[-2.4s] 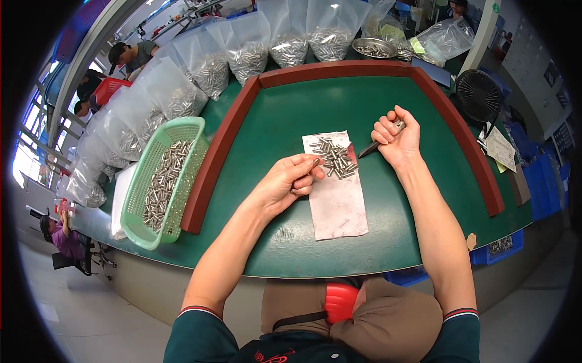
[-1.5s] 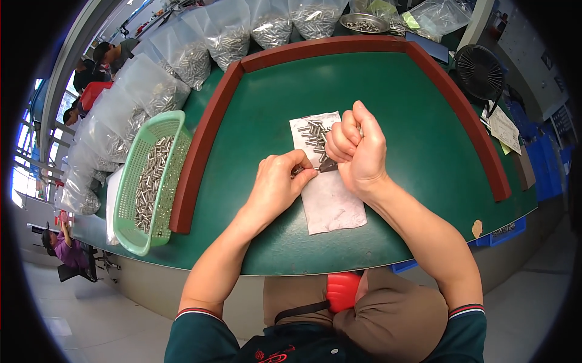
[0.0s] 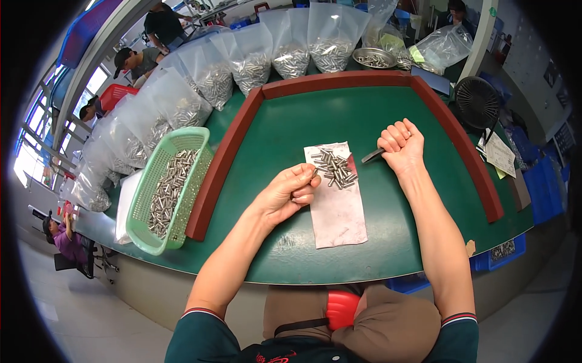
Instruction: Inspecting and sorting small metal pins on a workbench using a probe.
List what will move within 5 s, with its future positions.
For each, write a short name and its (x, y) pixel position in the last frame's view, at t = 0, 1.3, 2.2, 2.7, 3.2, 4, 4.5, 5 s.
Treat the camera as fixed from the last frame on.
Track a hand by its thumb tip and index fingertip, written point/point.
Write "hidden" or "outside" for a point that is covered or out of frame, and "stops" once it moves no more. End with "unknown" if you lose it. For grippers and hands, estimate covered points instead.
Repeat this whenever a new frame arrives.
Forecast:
small metal pin: hidden (306, 151) (324, 165) (320, 165) (326, 168) hidden hidden hidden
small metal pin: hidden hidden hidden hidden hidden (318, 157) (309, 148) hidden
left hand: (307, 168)/(311, 174) (298, 147)/(298, 144) (319, 167)/(320, 165) (315, 164)/(323, 165) (320, 168)/(326, 169) (315, 157)/(313, 154) (311, 153)/(308, 152) (322, 148)/(320, 144)

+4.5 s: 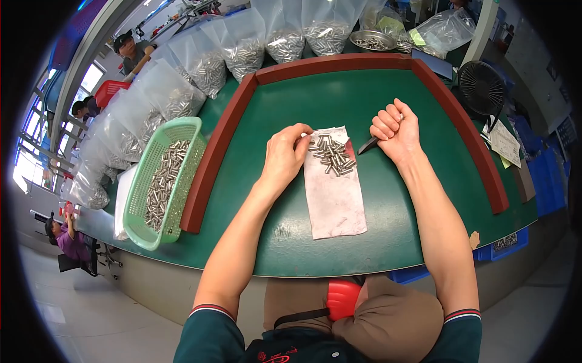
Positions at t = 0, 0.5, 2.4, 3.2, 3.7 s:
dark metal probe tool: (373, 142) (370, 143) hidden (331, 170) (375, 139)
small metal pin: hidden hidden (321, 179) (322, 177) (306, 147)
left hand: (309, 140)/(305, 138) (320, 134)/(319, 130) (314, 181)/(308, 179) (317, 177)/(310, 177) (298, 142)/(310, 141)

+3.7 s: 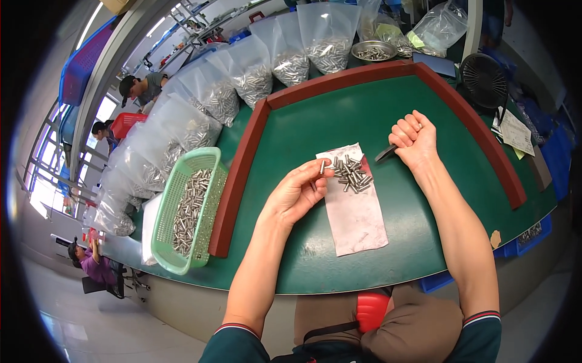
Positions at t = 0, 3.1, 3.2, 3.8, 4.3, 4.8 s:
dark metal probe tool: (389, 151) (387, 154) (388, 153) (353, 189) stops
small metal pin: hidden (336, 167) (339, 186) (341, 197) stops
left hand: (314, 163)/(326, 161) (330, 171)/(334, 173) (337, 183)/(336, 183) (334, 199)/(326, 200) stops
right hand: (409, 110)/(416, 130) (406, 111)/(413, 131) (409, 108)/(416, 130) (366, 136)/(371, 167) (365, 136)/(371, 166) (352, 139)/(359, 171)

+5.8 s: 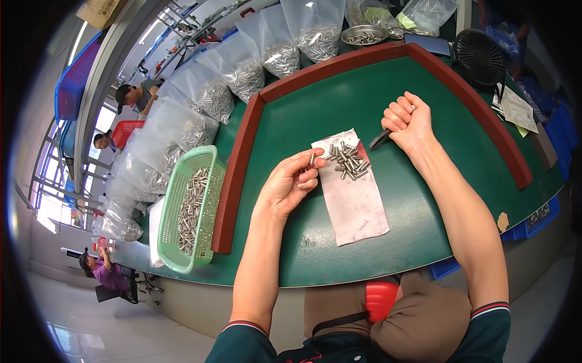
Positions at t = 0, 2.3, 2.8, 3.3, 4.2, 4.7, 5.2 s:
small metal pin: hidden (325, 148) (316, 145) (320, 148) (337, 182) stops
left hand: (307, 154)/(318, 154) (320, 148)/(317, 145) (310, 146)/(314, 144) (313, 148)/(319, 151) (332, 185)/(325, 185) stops

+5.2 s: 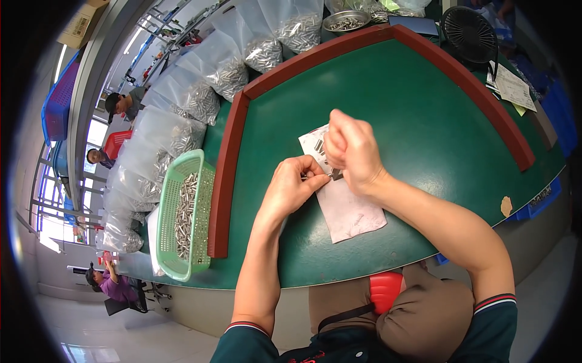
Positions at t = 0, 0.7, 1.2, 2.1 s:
left hand: (322, 180)/(313, 181) (296, 137)/(301, 144) (312, 145)/(311, 147) (308, 150)/(313, 152)

